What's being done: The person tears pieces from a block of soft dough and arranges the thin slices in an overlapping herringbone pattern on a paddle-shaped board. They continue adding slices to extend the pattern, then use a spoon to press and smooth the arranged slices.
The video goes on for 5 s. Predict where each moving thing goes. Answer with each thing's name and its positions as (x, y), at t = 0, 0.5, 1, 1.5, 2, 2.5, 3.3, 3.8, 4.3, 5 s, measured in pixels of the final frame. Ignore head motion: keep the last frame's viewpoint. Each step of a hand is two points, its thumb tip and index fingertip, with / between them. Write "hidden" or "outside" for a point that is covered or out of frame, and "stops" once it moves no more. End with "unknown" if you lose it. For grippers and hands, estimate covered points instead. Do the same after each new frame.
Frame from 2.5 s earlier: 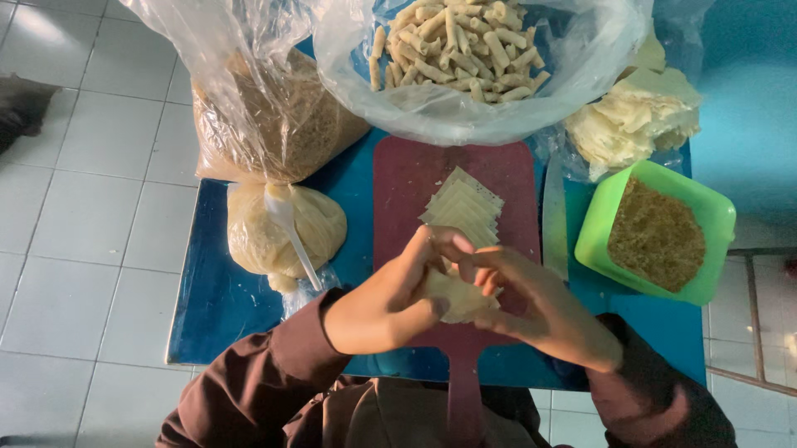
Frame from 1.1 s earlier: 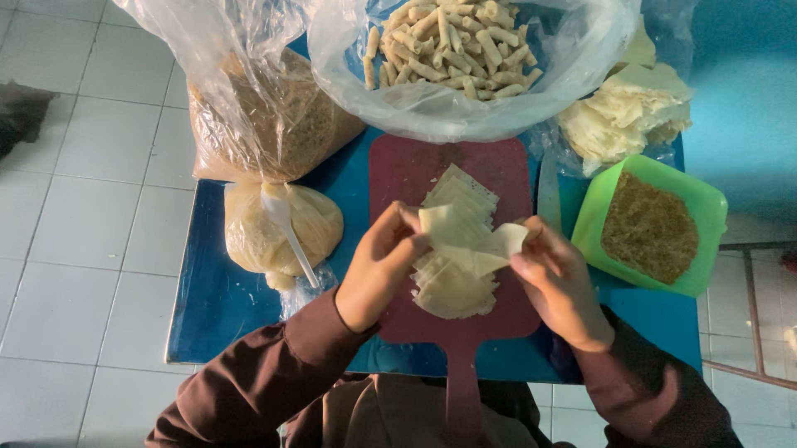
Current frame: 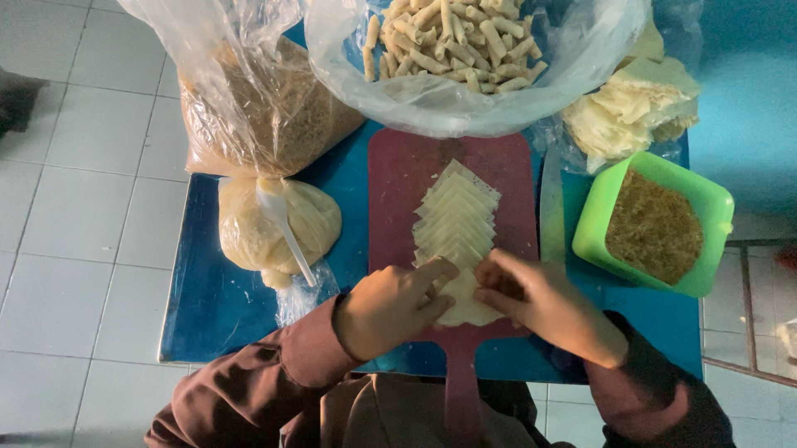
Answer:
left hand: (451, 303)/(452, 274) (449, 303)/(435, 274) (446, 299)/(431, 272) (446, 301)/(430, 275) (452, 300)/(429, 266) (460, 281)/(463, 241) (462, 277)/(465, 252) (468, 283)/(458, 248) (422, 256)/(435, 237) (465, 284)/(456, 270)
right hand: (478, 298)/(482, 286) (469, 302)/(480, 278) (472, 302)/(478, 285) (474, 305)/(478, 289) (473, 298)/(473, 283) (485, 299)/(497, 250) (476, 298)/(493, 276) (500, 286)/(504, 286) (536, 247)/(529, 244) (510, 275)/(506, 247)

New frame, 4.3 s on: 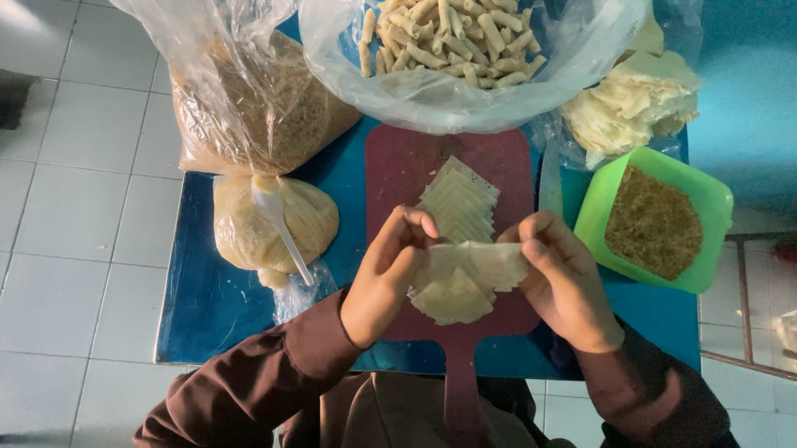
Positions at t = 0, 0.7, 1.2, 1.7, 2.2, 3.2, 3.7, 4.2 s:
thin square dough slice: (476, 265) (465, 267) (455, 291) (455, 295) (457, 294) (455, 267) hidden hidden
left hand: (420, 253)/(433, 233) (463, 280)/(454, 267) (446, 308)/(437, 272) (447, 303)/(434, 276) (448, 305)/(430, 279) (436, 245)/(422, 196) (407, 233)/(413, 204) (403, 237)/(409, 197)
right hand: (534, 243)/(527, 240) (508, 272)/(505, 244) (471, 319)/(475, 291) (472, 317)/(475, 296) (474, 315)/(476, 298) (474, 232)/(477, 183) (419, 228)/(442, 163) (418, 222)/(441, 161)

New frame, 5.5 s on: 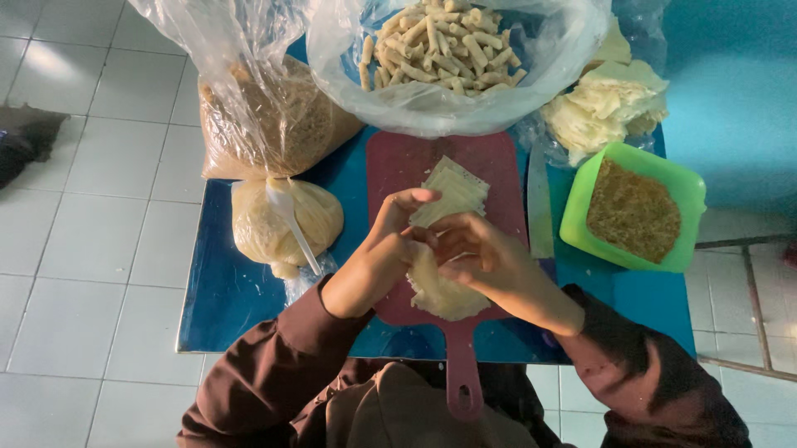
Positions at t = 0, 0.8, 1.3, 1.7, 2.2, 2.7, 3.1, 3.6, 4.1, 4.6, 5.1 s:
white plastic spoon: (291, 220) (291, 220) (291, 220) (291, 220) (291, 220) (294, 219) (370, 256) (490, 255) (467, 266) (469, 267) (466, 239)
thin square dough slice: (425, 266) (453, 278) (457, 282) (457, 282) (456, 295) stops
left hand: (413, 245)/(431, 193) (442, 288)/(439, 255) (444, 291)/(447, 257) (446, 291)/(445, 256) (436, 303)/(431, 273) (321, 252)/(305, 245) (359, 311)/(348, 307) (437, 310)/(448, 293) (429, 342)/(454, 317) stops
right hand: (448, 267)/(433, 233) (463, 292)/(459, 258) (466, 306)/(461, 265) (467, 310)/(459, 270) (468, 304)/(467, 277) (463, 291)/(459, 277) (456, 314)/(432, 303) (509, 254)/(492, 252) (480, 257)/(477, 255) (483, 259)/(475, 263) (503, 244)/(488, 237)

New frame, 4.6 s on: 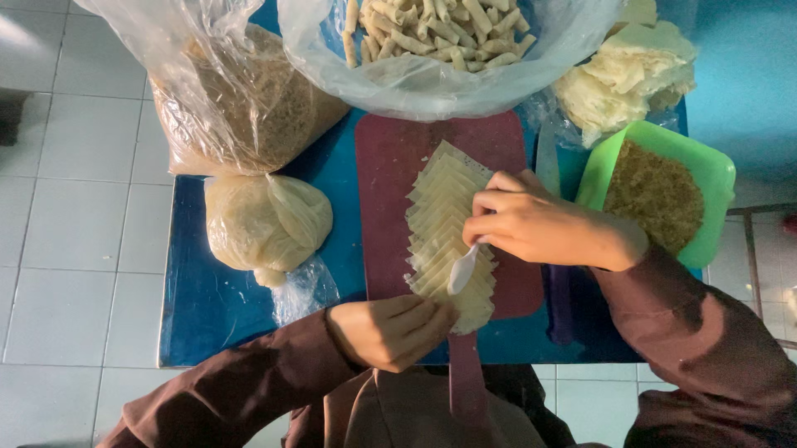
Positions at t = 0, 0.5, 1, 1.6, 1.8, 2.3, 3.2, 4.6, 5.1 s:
white plastic spoon: (470, 259) (468, 233) (482, 281) (484, 274) (478, 265) (482, 288) (496, 248) (480, 273) (476, 250)
right hand: (483, 243)/(475, 246) (505, 228)/(489, 222) (500, 285)/(503, 274) (505, 283)/(509, 275) (509, 275)/(507, 271) (505, 298)/(510, 287) (516, 263)/(520, 256) (513, 290)/(494, 280) (510, 260)/(491, 260)

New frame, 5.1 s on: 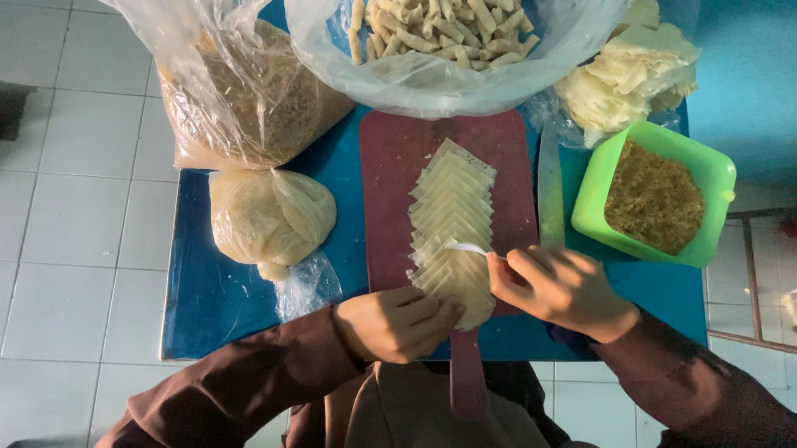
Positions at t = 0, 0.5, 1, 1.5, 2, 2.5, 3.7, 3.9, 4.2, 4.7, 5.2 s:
white plastic spoon: (477, 249) (484, 261) (477, 269) (483, 247) (491, 255) (475, 255) (489, 240) (498, 236) (484, 245) (481, 226) (486, 202)
left hand: (437, 328)/(460, 304) (438, 324)/(461, 306) (436, 327)/(463, 307) (425, 303)/(445, 293) (438, 298)/(442, 277) (441, 295)/(443, 273) (439, 293)/(441, 275) (439, 296)/(441, 274) (441, 296)/(445, 272) (434, 307)/(445, 275) (434, 306)/(445, 275)
right hand: (510, 260)/(491, 260) (508, 276)/(502, 261) (511, 287)/(494, 280) (509, 262)/(503, 250) (517, 266)/(515, 257) (505, 276)/(492, 265) (514, 254)/(508, 243) (523, 245)/(519, 237) (513, 260)/(505, 249) (523, 236)/(497, 231) (518, 218)/(504, 210)

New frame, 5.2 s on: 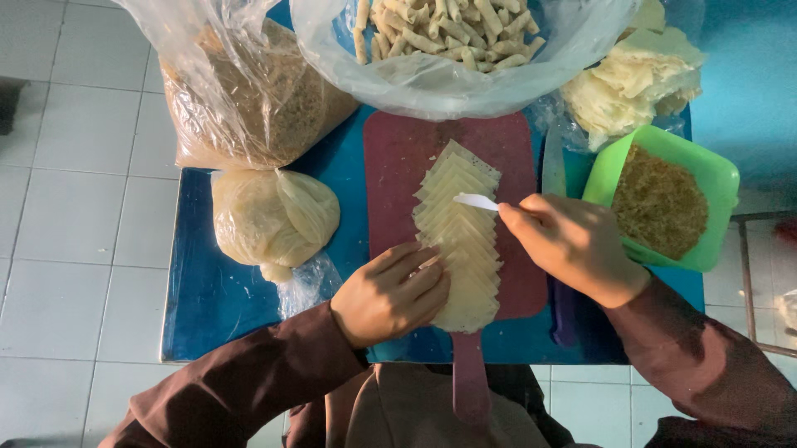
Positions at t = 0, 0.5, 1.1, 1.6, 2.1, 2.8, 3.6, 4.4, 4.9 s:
white plastic spoon: (487, 203) (488, 229) (487, 224) (485, 214) (479, 219) (481, 246) (479, 215) (487, 215) (504, 198)
left hand: (434, 307)/(445, 276) (436, 306)/(446, 276) (435, 307)/(446, 276) (434, 306)/(446, 277) (435, 298)/(446, 272) (437, 303)/(446, 273) (437, 304)/(447, 274) (437, 296)/(443, 272) (437, 288)/(450, 261)
right hand: (519, 219)/(506, 211) (511, 237)/(507, 229) (510, 233)/(511, 230) (519, 231)/(500, 224) (507, 230)/(496, 223) (518, 258)/(497, 250) (516, 231)/(494, 224) (508, 223)/(508, 214) (524, 206)/(525, 203)

